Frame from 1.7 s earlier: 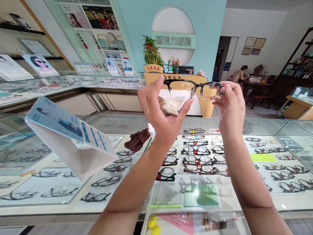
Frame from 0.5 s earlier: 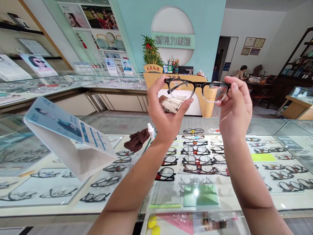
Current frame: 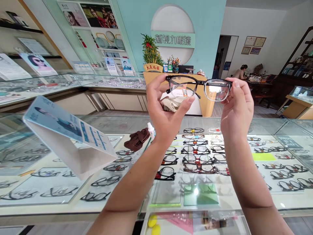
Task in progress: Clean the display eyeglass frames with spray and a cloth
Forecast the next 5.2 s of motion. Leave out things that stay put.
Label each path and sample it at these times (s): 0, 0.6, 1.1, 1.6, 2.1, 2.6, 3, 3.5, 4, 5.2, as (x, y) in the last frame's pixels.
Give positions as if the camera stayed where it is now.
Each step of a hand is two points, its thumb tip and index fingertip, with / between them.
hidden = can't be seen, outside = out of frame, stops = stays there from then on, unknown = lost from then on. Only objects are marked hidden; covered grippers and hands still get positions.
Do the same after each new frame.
black half-rim eyeglasses: (200, 87) (194, 88) (194, 87) (198, 99) (201, 97) (218, 98) (218, 121) (219, 136) stops
beige cleaning cloth: (174, 101) (170, 103) (170, 102) (179, 119) (182, 122) (188, 120) (182, 130) (184, 134) (183, 135) (180, 137)
left hand: (194, 103)/(165, 72) (187, 98)/(162, 82) (189, 88)/(163, 84) (186, 80)/(196, 97) (194, 86)/(204, 102) (203, 119)/(192, 118) (195, 135)/(185, 132) (193, 136)/(185, 134) (195, 143)/(187, 138) (192, 141)/(183, 138)
right hand: (236, 81)/(223, 82) (228, 83)/(219, 89) (230, 82)/(220, 94) (196, 108)/(191, 88) (194, 108)/(193, 93) (210, 102)/(217, 103) (220, 120)/(220, 120) (221, 136)/(219, 134) (217, 137)/(218, 135) (213, 116)/(214, 121)

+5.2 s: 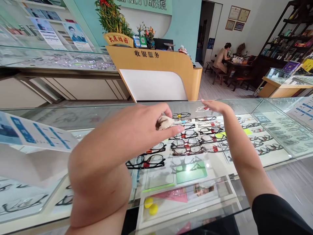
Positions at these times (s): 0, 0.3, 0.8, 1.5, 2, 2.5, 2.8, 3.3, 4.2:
clear-framed eyeglasses with red tag: (203, 108) (203, 83) hidden hidden hidden hidden hidden hidden hidden
beige cleaning cloth: (165, 122) (167, 117) (159, 114) (165, 90) (166, 94) (165, 93) (152, 85) (183, 110) (150, 137)
left hand: (178, 125)/(168, 124) (182, 120)/(169, 120) (193, 87)/(188, 97) (177, 87)/(180, 94) (186, 95)/(179, 98) (178, 91)/(177, 93) (160, 75)/(164, 72) (193, 106)/(196, 100) (159, 117)/(150, 125)
right hand: (199, 98)/(200, 104) (210, 78)/(203, 87) (222, 77)/(202, 89) (208, 92)/(193, 95) (189, 96)/(202, 96) (195, 88)/(195, 99) (198, 95)/(197, 103) (207, 78)/(205, 89) (234, 63)/(225, 69)

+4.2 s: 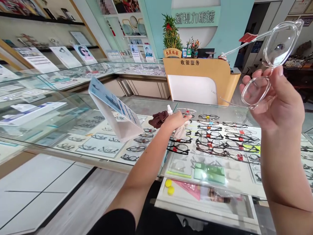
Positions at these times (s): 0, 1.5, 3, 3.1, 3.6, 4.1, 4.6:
clear-framed eyeglasses with red tag: (269, 67) (222, 108) (217, 113) stops
beige cleaning cloth: (180, 131) hidden (180, 131) (180, 131) (180, 131) (180, 130) (196, 117)
small white spray bottle: (170, 110) (195, 113) (169, 103) (167, 105) (169, 111) (170, 114) (170, 114)
left hand: (190, 115)/(182, 120) (193, 100)/(202, 105) (173, 106)/(174, 103) (171, 108)/(172, 104) (172, 114)/(167, 109) (183, 128)/(178, 125) (195, 112)/(194, 115)
right hand: (276, 69)/(265, 75) (219, 114)/(220, 116) (215, 113)/(218, 116) stops

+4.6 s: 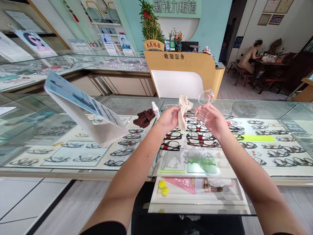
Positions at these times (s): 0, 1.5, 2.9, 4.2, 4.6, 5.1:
clear-framed eyeglasses with red tag: (204, 105) (210, 103) (209, 103) (207, 103) (203, 103) (196, 108)
beige cleaning cloth: (183, 111) (189, 115) (190, 118) (194, 117) (197, 117) (195, 126)
right hand: (204, 105)/(206, 109) (209, 101)/(211, 105) (206, 103)/(209, 107) (201, 107)/(204, 111) (200, 109)/(202, 112) (198, 111)/(198, 115)

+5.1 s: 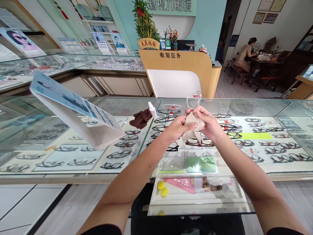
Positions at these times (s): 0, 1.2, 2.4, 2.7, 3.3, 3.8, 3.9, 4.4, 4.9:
left hand: (199, 124)/(198, 125) (202, 126)/(197, 119) (199, 120)/(195, 120) (201, 125)/(196, 121) (203, 126)/(196, 121) (192, 114)/(191, 120) (192, 113)/(192, 121) (200, 123)/(196, 119) (191, 112)/(192, 118)

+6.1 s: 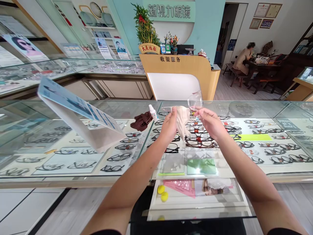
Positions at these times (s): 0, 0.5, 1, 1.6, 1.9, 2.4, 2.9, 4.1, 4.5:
clear-framed eyeglasses with red tag: (196, 108) (190, 121) (190, 121) (189, 121) (189, 121) (189, 121) (187, 121) (187, 123) (188, 124)
left hand: (176, 105)/(182, 112) (176, 105)/(180, 113) (189, 117)/(188, 114) (190, 117)/(186, 115) (190, 116)/(186, 115) (190, 116)/(186, 115) (190, 115)/(184, 117) (188, 112)/(184, 116) (187, 113)/(183, 116)
right hand: (197, 111)/(195, 116) (185, 121)/(186, 126) (188, 119)/(190, 126) (187, 118)/(187, 125) (187, 118)/(188, 125) (187, 118)/(188, 124) (186, 119)/(186, 127) stops

